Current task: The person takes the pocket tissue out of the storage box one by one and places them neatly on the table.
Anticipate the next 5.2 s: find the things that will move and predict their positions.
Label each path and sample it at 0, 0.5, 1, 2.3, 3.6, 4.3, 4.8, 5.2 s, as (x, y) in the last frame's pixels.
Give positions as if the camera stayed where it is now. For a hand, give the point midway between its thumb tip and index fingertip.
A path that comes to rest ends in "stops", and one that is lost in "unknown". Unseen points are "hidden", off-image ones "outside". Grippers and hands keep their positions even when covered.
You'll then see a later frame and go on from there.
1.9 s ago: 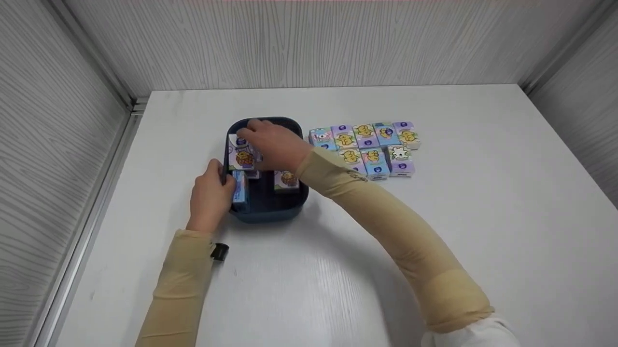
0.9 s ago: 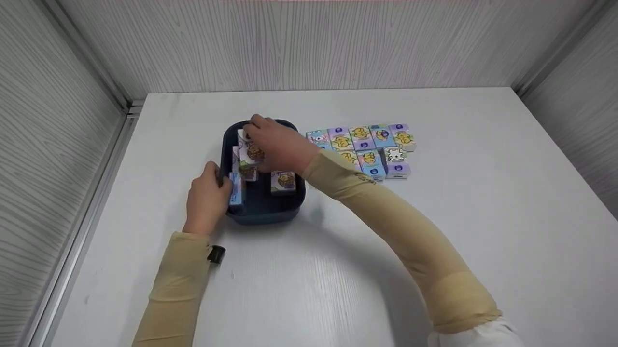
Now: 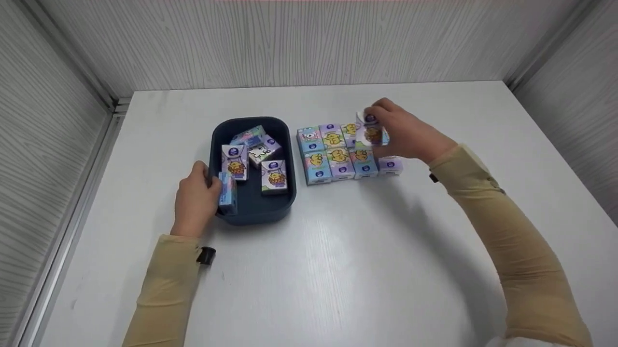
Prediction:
purple tissue pack with cupcake cartoon: (372, 129) (419, 154) (410, 158) stops
purple tissue pack with cupcake cartoon: (274, 175) (274, 175) (274, 175) (273, 178) (274, 170) (325, 184) (332, 211) (327, 209)
right hand: (363, 130) (413, 150) (405, 157) (266, 173) (262, 166) (313, 183) (322, 211) (325, 211)

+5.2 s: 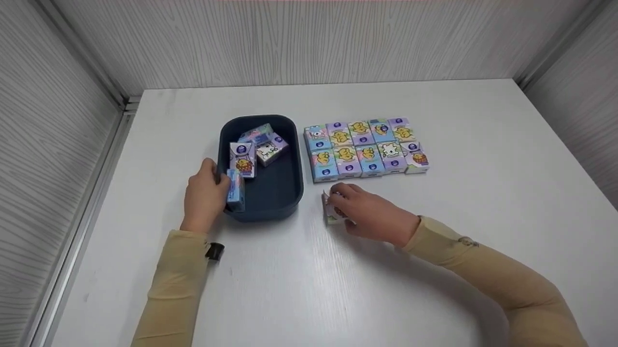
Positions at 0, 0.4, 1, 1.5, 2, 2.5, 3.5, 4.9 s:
purple tissue pack with cupcake cartoon: (334, 207) (327, 196) stops
blue and pink tissue pack: (256, 135) (256, 135) (256, 135) (256, 135) (254, 140) (263, 143) (350, 165) (357, 192)
right hand: (332, 209) (327, 202) (312, 178) (259, 143) (257, 144) (264, 140) (348, 164) (344, 191)

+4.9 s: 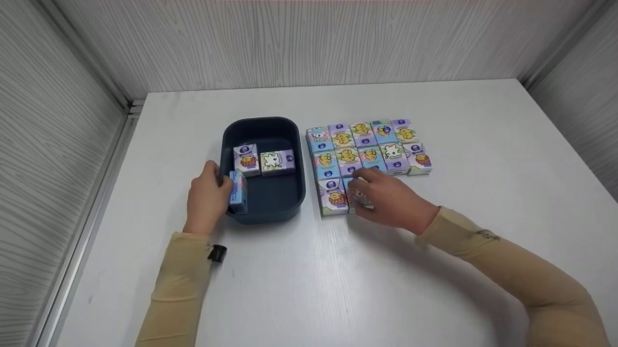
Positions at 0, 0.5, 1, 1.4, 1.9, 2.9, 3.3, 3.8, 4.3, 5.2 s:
purple tissue pack with white cat: (277, 162) (277, 162) (273, 163) (274, 163) (268, 166) (346, 161) (389, 177) (403, 189) (391, 202) (382, 189)
right hand: (346, 193) (298, 166) (272, 160) (270, 164) (264, 163) (341, 163) (382, 176) (396, 189) (383, 201) (373, 190)

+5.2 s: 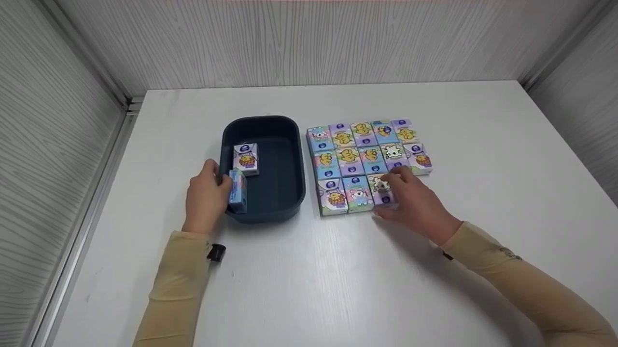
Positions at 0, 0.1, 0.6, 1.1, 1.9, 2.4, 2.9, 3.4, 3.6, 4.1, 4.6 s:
blue tissue pack with yellow cartoon: (237, 190) (237, 190) (237, 190) (237, 190) (240, 192) (241, 193) (255, 196) (272, 180) (291, 172) (370, 161) (420, 188)
right hand: (373, 191) (372, 191) (326, 174) (250, 178) (226, 191) (233, 190) (250, 190) (266, 173) (287, 167) (361, 159) (413, 184)

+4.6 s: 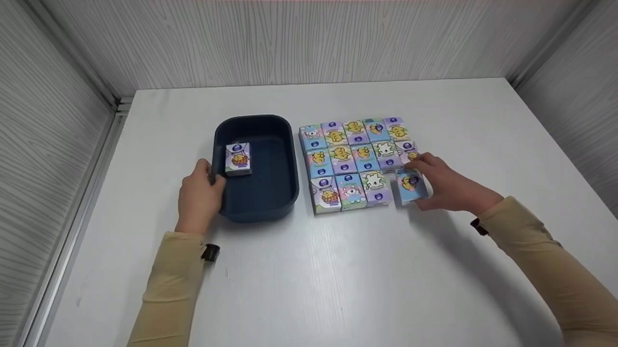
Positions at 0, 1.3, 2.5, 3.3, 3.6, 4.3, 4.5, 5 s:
purple tissue pack with cupcake cartoon: (238, 158) (238, 158) (237, 160) (236, 172) (237, 175) (248, 159) (273, 150) (388, 160)
right hand: (405, 181) (379, 180) (232, 152) (231, 160) (230, 166) (247, 156) (272, 149) (380, 161)

